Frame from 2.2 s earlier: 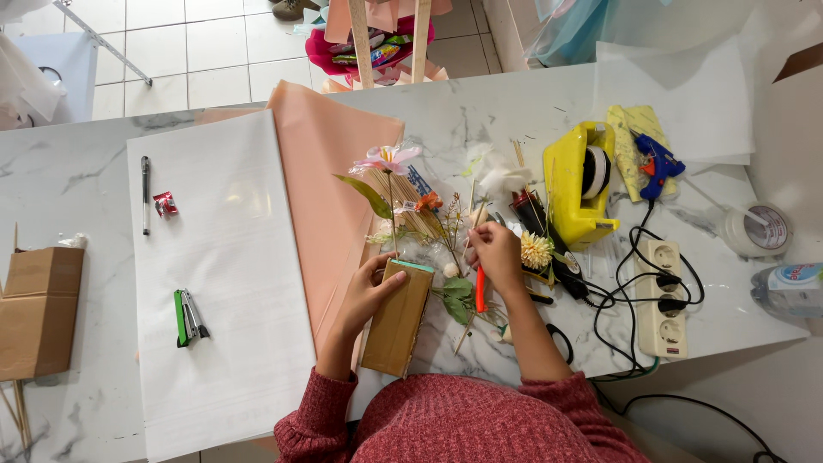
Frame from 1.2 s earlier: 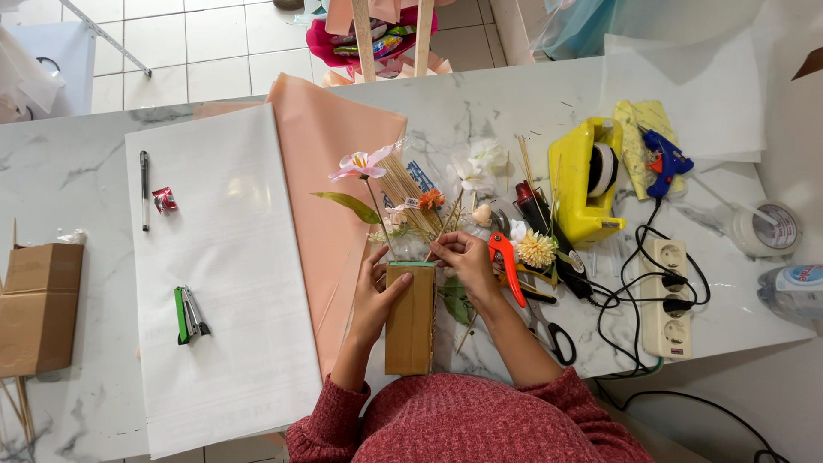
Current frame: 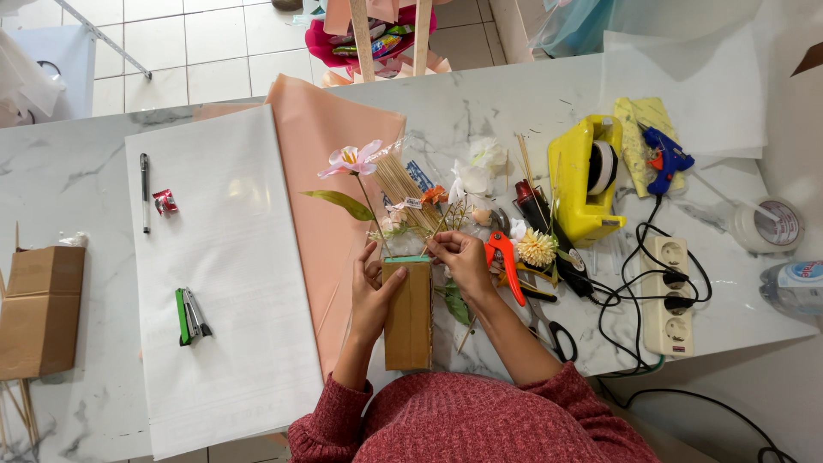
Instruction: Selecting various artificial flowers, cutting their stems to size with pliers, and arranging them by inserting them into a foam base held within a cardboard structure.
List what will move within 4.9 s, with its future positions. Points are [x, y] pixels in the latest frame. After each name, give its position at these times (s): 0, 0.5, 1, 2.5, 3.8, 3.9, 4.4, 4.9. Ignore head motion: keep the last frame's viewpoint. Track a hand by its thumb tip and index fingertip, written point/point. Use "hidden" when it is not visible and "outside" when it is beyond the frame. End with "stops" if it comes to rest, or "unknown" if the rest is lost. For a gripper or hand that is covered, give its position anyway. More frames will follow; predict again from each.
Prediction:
white artificial flower: [467, 183] [468, 183] [448, 179] [430, 187] stops
yellow pompom flower on a stem: [538, 248] [538, 248] [538, 248] [497, 248] [485, 186] [493, 186] [469, 177] [470, 176]
left hand: [402, 271]/[373, 243] [405, 272]/[374, 245] [400, 272]/[370, 252] [420, 264]/[408, 233] [452, 277]/[450, 275] [447, 272]/[445, 272] [441, 267]/[447, 270] [444, 266]/[449, 269]
right hand: [427, 242]/[431, 240] [423, 239]/[427, 236] [430, 243]/[431, 230] [505, 246]/[504, 223] [457, 242]/[453, 240] [452, 244]/[449, 238] [450, 249]/[446, 250] [444, 256]/[445, 253]

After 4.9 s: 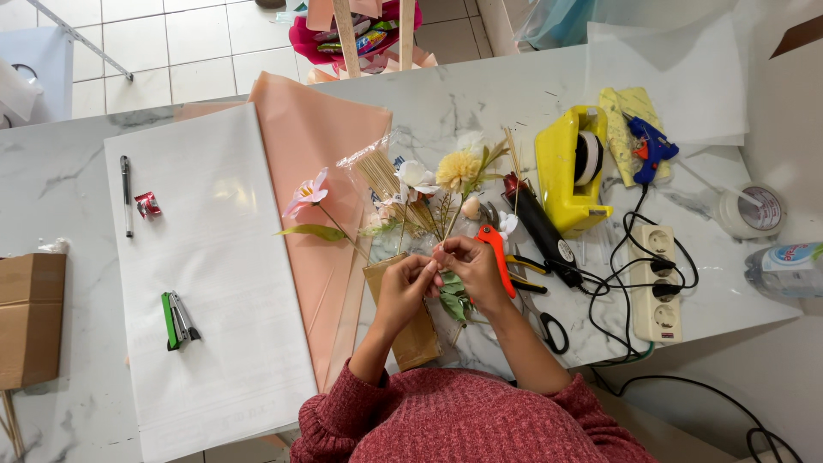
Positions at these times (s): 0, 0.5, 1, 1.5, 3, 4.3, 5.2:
yellow pompom flower on a stem: [459, 172] [470, 168] [422, 164] [463, 177] [429, 135] [436, 72] [467, 132]
left hand: [435, 264]/[441, 267] [431, 265]/[441, 272] [434, 262]/[437, 261] [441, 273]/[440, 268] [423, 255]/[423, 254] [439, 216]/[444, 212] [462, 253]/[466, 248]
right hand: [435, 253]/[436, 250] [451, 246]/[447, 253] [445, 266]/[443, 259] [441, 252]/[441, 244] [468, 206]/[482, 191] [453, 242]/[453, 223] [587, 240]/[593, 227]

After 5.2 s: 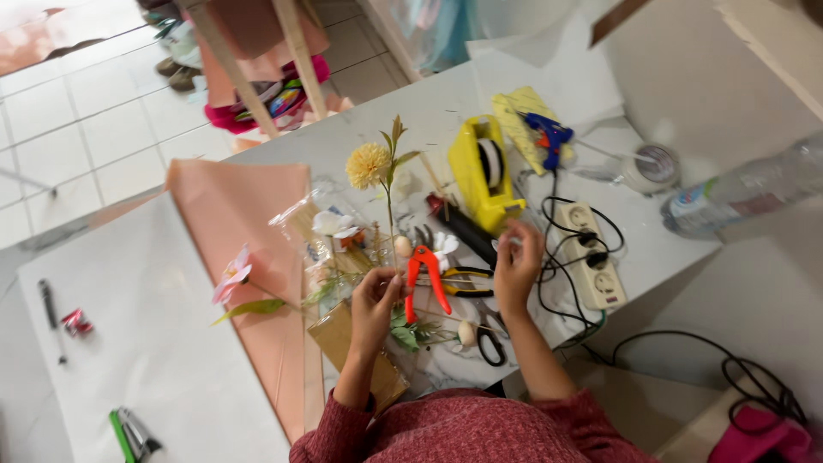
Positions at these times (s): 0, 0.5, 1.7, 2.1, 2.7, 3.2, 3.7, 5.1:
yellow pompom flower on a stem: [370, 167] [402, 172] [414, 165] [424, 165] [507, 181] [548, 182] [551, 121] [488, 89]
left hand: [399, 279]/[402, 273] [405, 286]/[407, 283] [414, 280]/[418, 279] [407, 284]/[408, 286] [416, 294]/[414, 286] [440, 321]/[434, 308] [473, 309]/[477, 319] [448, 281]/[456, 286]
right hand: [508, 235]/[508, 222] [515, 202]/[516, 202] [467, 256]/[466, 255] [412, 282]/[415, 278] [416, 291]/[417, 280] [440, 319]/[445, 307] [481, 302]/[467, 281] [449, 267]/[446, 265]

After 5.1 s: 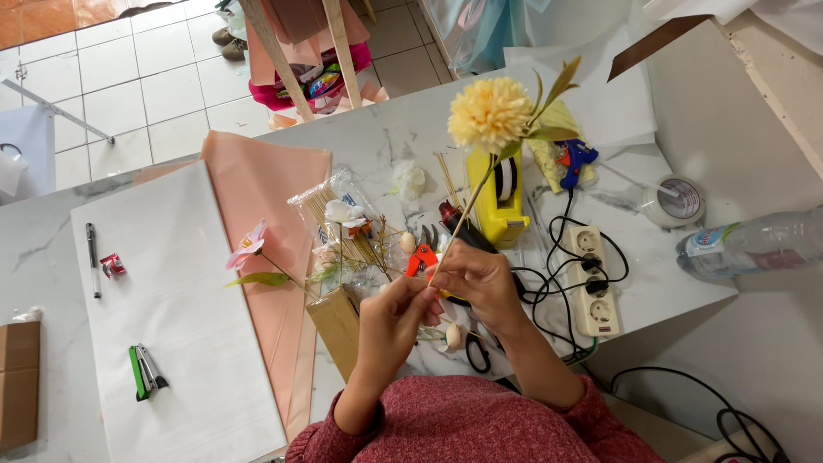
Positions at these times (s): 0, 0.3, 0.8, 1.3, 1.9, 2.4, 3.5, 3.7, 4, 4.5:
yellow pompom flower on a stem: [491, 116] [540, 139] [482, 121] [514, 140] [445, 143] [443, 148] [421, 150] [422, 149] [458, 148] [472, 140]
left hand: [430, 290]/[437, 296] [434, 295]/[432, 292] [424, 283]/[440, 289] [427, 277]/[436, 281] [427, 279]/[426, 275] [426, 283]/[426, 277] [424, 291]/[421, 285] [418, 291]/[416, 289] [416, 293]/[419, 291] [411, 293]/[423, 294]
right hand: [430, 278]/[429, 275] [433, 265]/[437, 266] [428, 268]/[419, 260] [435, 261]/[433, 256] [520, 214]/[525, 210] [520, 245]/[515, 235] [425, 277]/[426, 272] [419, 275]/[423, 272] [419, 283]/[420, 267] [412, 280]/[413, 273]

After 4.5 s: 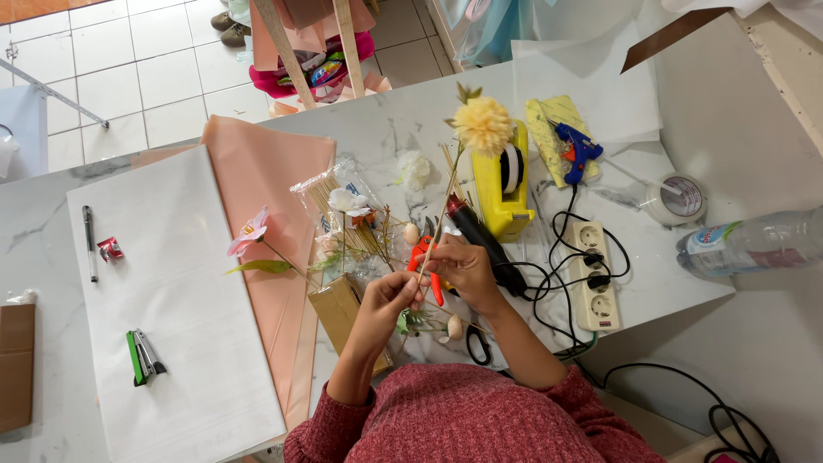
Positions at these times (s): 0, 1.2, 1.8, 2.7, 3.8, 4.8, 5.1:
cardboard-wrapped foam base with flowers: [345, 324] [345, 324] [345, 324] [345, 324] [345, 324] [365, 337] [355, 339]
white artificial flower: [348, 202] [348, 202] [348, 202] [348, 202] [348, 202] [364, 206] [380, 204]
yellow pompom flower on a stem: [484, 126] [454, 123] [493, 130] [499, 134] [423, 139] [368, 145] [427, 128]
left hand: [418, 279]/[429, 281] [419, 283]/[431, 288] [415, 277]/[424, 284] [412, 281]/[414, 285] [348, 299]/[351, 297] [341, 314]/[325, 302] [333, 319]/[301, 295]
right hand: [419, 266]/[421, 259] [419, 276]/[415, 271] [417, 268]/[416, 268] [408, 270]/[410, 264] [393, 279]/[395, 275] [403, 256]/[393, 253] [411, 244]/[406, 238]

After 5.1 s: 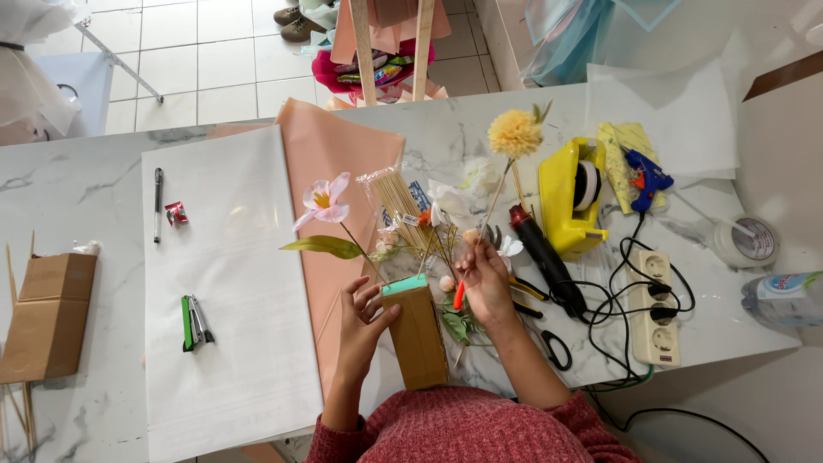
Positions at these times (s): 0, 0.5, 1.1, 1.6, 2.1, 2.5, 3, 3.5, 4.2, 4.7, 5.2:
white artificial flower: [453, 203] [452, 208] [455, 209] [457, 214] [462, 216] [460, 215] [465, 218] [462, 213] [463, 217] [471, 216] [470, 219]
yellow pompom flower on a stem: [514, 134] [496, 152] [490, 145] [447, 142] [420, 138] [433, 141] [429, 152] [429, 151] [450, 160] [456, 155] [459, 161]
left hand: [395, 310]/[364, 282] [397, 309]/[371, 284] [401, 304]/[375, 280] [403, 304]/[400, 290] [413, 309]/[405, 293] [411, 309]/[403, 295] [412, 310]/[404, 297] stops
right hand: [479, 247]/[474, 241] [463, 250]/[460, 248] [438, 251]/[434, 246] [425, 246]/[423, 241] [420, 247]/[420, 242] [421, 249]/[421, 244] [420, 261]/[421, 259] [419, 255]/[427, 264] [421, 262]/[432, 278] [425, 247]/[432, 237] [430, 255]/[431, 256]

